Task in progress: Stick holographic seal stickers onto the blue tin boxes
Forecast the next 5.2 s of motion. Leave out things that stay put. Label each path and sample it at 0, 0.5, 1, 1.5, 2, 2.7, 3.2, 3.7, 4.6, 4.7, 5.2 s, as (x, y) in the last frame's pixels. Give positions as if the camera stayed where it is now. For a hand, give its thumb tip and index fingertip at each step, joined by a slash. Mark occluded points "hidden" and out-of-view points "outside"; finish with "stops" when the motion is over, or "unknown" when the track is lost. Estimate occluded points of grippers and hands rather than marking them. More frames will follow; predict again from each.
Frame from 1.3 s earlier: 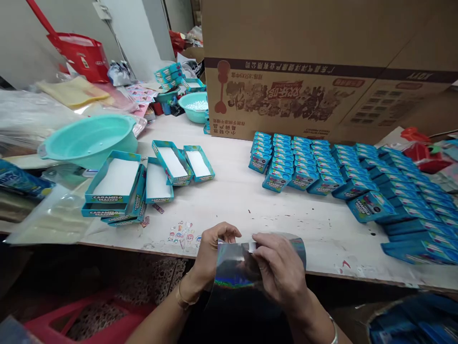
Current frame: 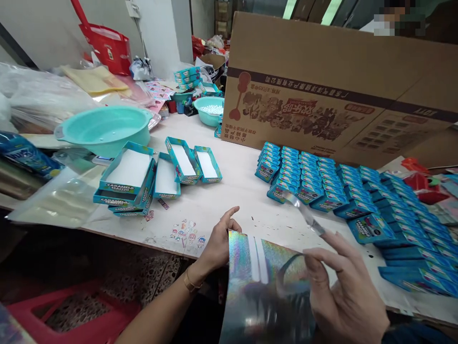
holographic sticker sheet: (266, 298) (272, 300) (270, 263) (265, 258) (244, 268) (249, 240) stops
holographic seal sticker: (302, 210) (256, 188) (257, 201) (257, 195) (269, 184) (282, 174) (243, 178) (223, 184) (266, 138) (264, 142) (258, 145)
holographic seal sticker: hidden hidden (255, 211) (255, 212) (272, 204) (290, 194) (259, 189) (244, 196) (270, 151) (267, 153) hidden
row of blue tin boxes: (267, 167) (267, 167) (267, 167) (267, 167) (267, 167) (267, 167) (268, 167) (259, 176) (258, 176) (257, 177) (254, 174)
pair of blue tin boxes: (272, 149) (272, 149) (272, 149) (272, 149) (272, 149) (272, 149) (272, 153) (270, 162) (273, 161) (272, 161) (270, 164)
left hand: (245, 238)/(239, 207) (268, 248)/(243, 198) (265, 228)/(250, 189) (251, 218)/(248, 195) (216, 209)/(228, 207) (286, 135)/(276, 140) (283, 151)/(274, 155) (284, 161)/(273, 163) (264, 196)/(241, 182) (262, 193)/(241, 181) (254, 190)/(235, 169)
right hand: (308, 258)/(301, 255) (265, 244)/(267, 209) (267, 228)/(265, 210) (266, 223)/(269, 202) unknown

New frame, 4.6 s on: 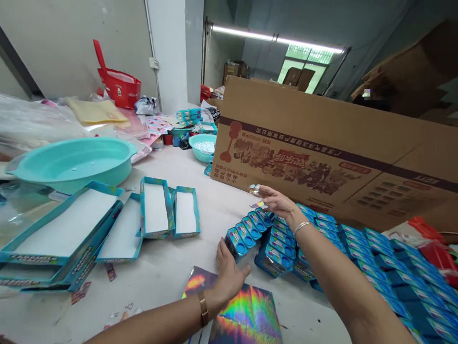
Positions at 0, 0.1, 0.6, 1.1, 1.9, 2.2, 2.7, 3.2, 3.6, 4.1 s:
holographic seal sticker: (255, 188) (253, 192) (247, 194) (251, 196) (259, 213) (262, 221) (266, 245) (272, 239) (291, 208) (243, 246)
holographic seal sticker: (259, 204) (256, 205) hidden hidden hidden hidden (258, 279) (267, 266) (288, 235) (236, 329)
row of blue tin boxes: (243, 237) (243, 237) (239, 233) (255, 227) (246, 243) (242, 242) (240, 263) (246, 264) (245, 259) (238, 255)
pair of blue tin boxes: (262, 218) (261, 217) (259, 221) (231, 217) (226, 220) stops
left hand: (249, 267)/(224, 237) (247, 259)/(224, 235) (237, 255)/(218, 220) (233, 232)/(223, 216) (259, 273)/(229, 240) (248, 255)/(231, 230) (236, 270)/(240, 248) (249, 288)/(257, 270) (254, 293)/(258, 266) (220, 310)/(254, 321)
right hand: (262, 203)/(257, 189) (259, 204)/(254, 190) (254, 207)/(253, 194) (255, 203)/(256, 194) unknown

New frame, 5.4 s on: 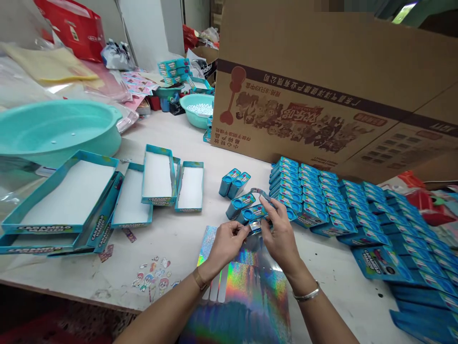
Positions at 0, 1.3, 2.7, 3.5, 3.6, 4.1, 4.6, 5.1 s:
holographic seal sticker: (260, 194) (248, 212) (263, 194) (250, 197) (250, 198) (222, 253) (220, 260) (223, 249)
holographic seal sticker: (255, 226) (251, 227) (248, 216) (248, 215) (248, 214) hidden hidden hidden
left hand: (249, 226)/(246, 238) (254, 224)/(249, 215) (241, 211)/(238, 209) (239, 214)/(225, 198) (238, 216)/(224, 201) (211, 204)/(251, 227) (212, 209)/(257, 240) (233, 221)/(245, 243)
right hand: (265, 218)/(258, 198) (262, 228)/(250, 209) (259, 207)/(258, 193) (255, 209)/(252, 194) (258, 208)/(253, 194) (244, 231)/(238, 209) (234, 235)/(235, 245) (234, 224)/(239, 235)

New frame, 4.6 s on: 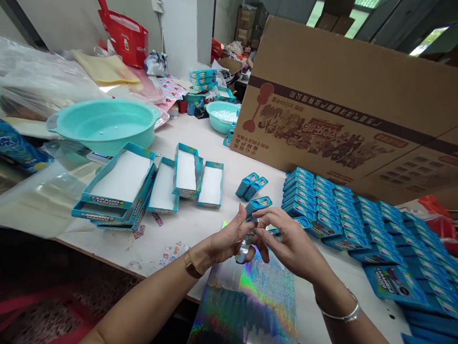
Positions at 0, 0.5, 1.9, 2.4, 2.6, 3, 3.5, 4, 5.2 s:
holographic seal sticker: (244, 247) (247, 239) (258, 202) hidden hidden hidden hidden hidden hidden
row of blue tin boxes: (263, 216) (263, 216) (263, 216) (263, 216) (263, 216) (258, 203) (248, 200) (244, 197) (243, 205)
pair of blue tin boxes: (251, 186) (251, 186) (251, 186) (251, 186) (255, 185) (238, 167) (236, 171) stops
left hand: (240, 203)/(276, 237) (259, 215)/(265, 238) (250, 205)/(249, 216) (246, 184)/(241, 175) (263, 192)/(254, 174) (241, 170)/(242, 151) (240, 212)/(259, 196) (242, 210)/(246, 190) (236, 187)/(239, 185)
right hand: (259, 227)/(259, 236) (258, 219)/(261, 229) (263, 200)/(264, 195) (280, 213)/(285, 191) (279, 235)/(263, 202) (258, 219)/(248, 185) (245, 177)/(248, 154) (298, 229)/(291, 218) (253, 203)/(250, 194)

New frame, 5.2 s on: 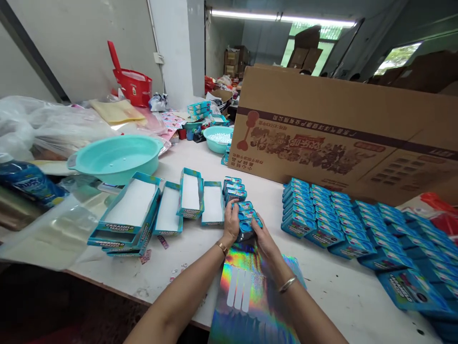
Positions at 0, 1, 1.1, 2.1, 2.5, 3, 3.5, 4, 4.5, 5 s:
row of blue tin boxes: (298, 212) (298, 215) (300, 214) (301, 214) (290, 220) (286, 222) (280, 225) (276, 222) stops
right hand: (253, 217)/(250, 209) (307, 200)/(303, 196) (306, 199)/(302, 196) (296, 195)/(301, 194) (291, 202)/(293, 197) (296, 219)/(302, 213) (278, 238)/(298, 222) (298, 231)/(297, 218) (275, 238)/(281, 211) (300, 193)/(298, 187)

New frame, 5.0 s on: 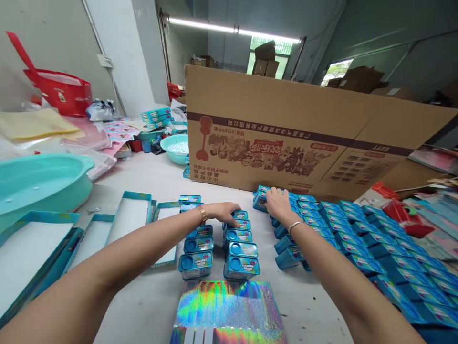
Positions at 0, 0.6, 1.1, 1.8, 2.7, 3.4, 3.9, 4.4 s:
blue tin box: (263, 201) (243, 201) (241, 203) (238, 206) stops
row of blue tin boxes: (288, 244) (288, 244) (288, 244) (292, 237) (291, 235) (299, 285) (295, 280) (303, 282)
left hand: (240, 229)/(241, 216) (243, 195)/(235, 198) unknown
right hand: (266, 202)/(265, 196) (244, 195)/(246, 192) (262, 236)/(260, 223) (290, 253)/(303, 232) (282, 250)/(301, 224) (279, 304)/(320, 287) (351, 275)/(323, 261) (353, 299)/(328, 284)

